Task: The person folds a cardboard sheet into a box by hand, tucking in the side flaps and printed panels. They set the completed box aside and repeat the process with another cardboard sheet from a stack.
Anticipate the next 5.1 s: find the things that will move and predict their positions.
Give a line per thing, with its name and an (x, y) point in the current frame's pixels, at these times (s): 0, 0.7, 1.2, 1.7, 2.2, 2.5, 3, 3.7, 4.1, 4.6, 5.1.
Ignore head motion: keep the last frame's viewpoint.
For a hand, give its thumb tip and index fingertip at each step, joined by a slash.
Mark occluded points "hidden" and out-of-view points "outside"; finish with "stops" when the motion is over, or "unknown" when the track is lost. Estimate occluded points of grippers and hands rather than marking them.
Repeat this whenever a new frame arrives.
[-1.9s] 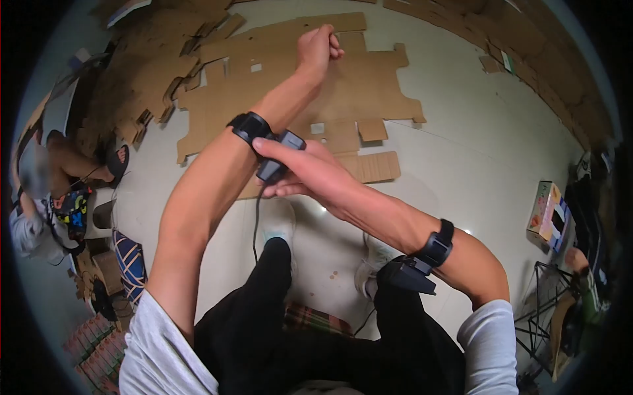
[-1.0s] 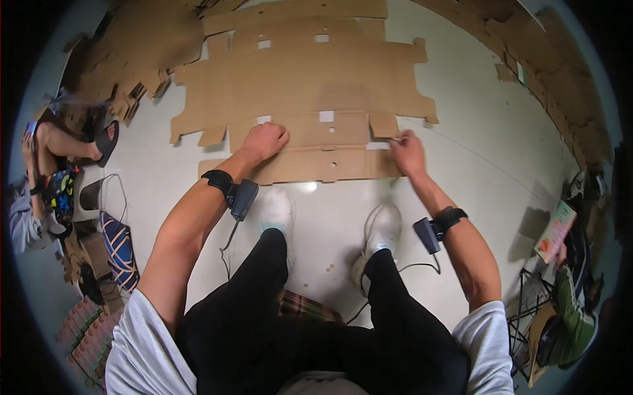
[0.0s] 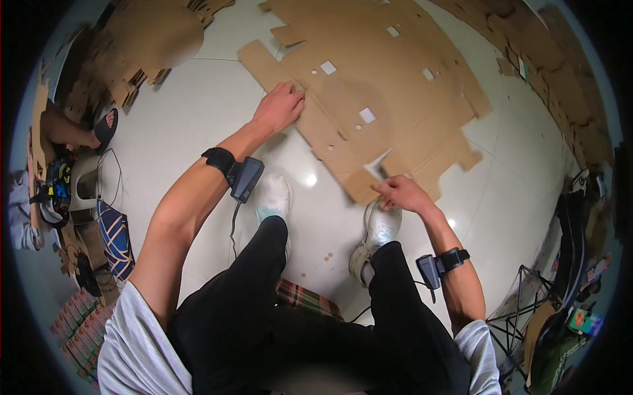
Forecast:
die-cut cardboard box sheet with colorful printed side: (378, 71) (386, 78) (387, 78) (386, 78) (389, 76) (387, 61) (383, 46) (394, 88) (391, 83) (396, 87) (376, 98)
left hand: (302, 103)/(300, 99) (336, 88)/(341, 90) (312, 116)/(312, 121) (304, 118)/(301, 120) (299, 102)/(296, 99) (294, 93)/(291, 86) (297, 73)/(287, 57) (296, 86)/(307, 65) (292, 152)/(301, 132) (324, 149)/(343, 127) (322, 160)/(332, 145)
right hand: (375, 185)/(380, 198) (275, 167)/(275, 189) (360, 182)/(367, 184) (446, 165)/(448, 170) (462, 180)/(468, 172) (465, 161)/(461, 165) (466, 140)/(465, 153) (409, 174)/(409, 172) (413, 171)/(414, 170) (425, 170)/(422, 163) (448, 213)/(451, 197)

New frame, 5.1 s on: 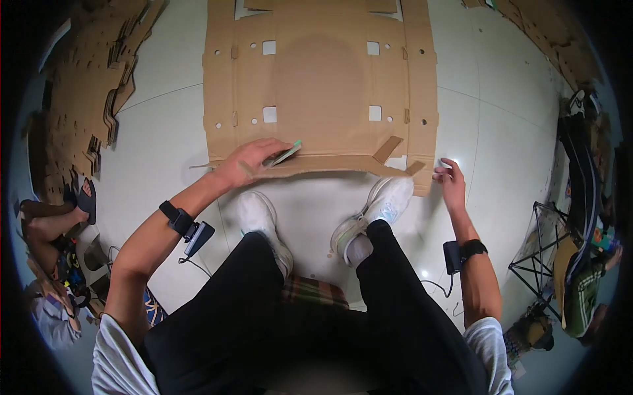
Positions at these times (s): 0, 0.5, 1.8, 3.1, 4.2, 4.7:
die-cut cardboard box sheet with colorful printed side: (320, 81) (323, 77) (331, 97) (345, 100) (371, 97) (371, 98)
left hand: (284, 169)/(291, 148) (278, 162)/(292, 140) (264, 176)/(291, 156) (290, 146)/(301, 133) (304, 149)/(289, 111) (302, 115)/(289, 119)
right hand: (442, 176)/(442, 158) (440, 177)/(416, 153) (365, 174)/(356, 160) (369, 159)/(364, 155) (415, 149)/(416, 146) (407, 159)/(411, 143)

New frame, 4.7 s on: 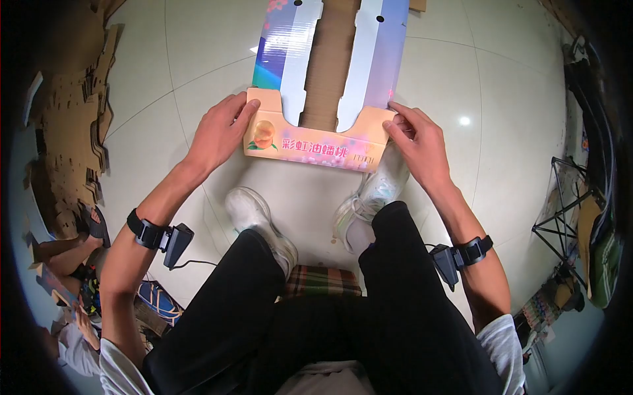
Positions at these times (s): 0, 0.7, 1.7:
die-cut cardboard box sheet with colorful printed side: (329, 63) (335, 77) (354, 105)
left hand: (254, 101)/(246, 108) (261, 102)/(252, 81) (286, 91)/(295, 69)
right hand: (388, 125)/(392, 105) (379, 134)/(392, 128) (331, 182)/(357, 161)

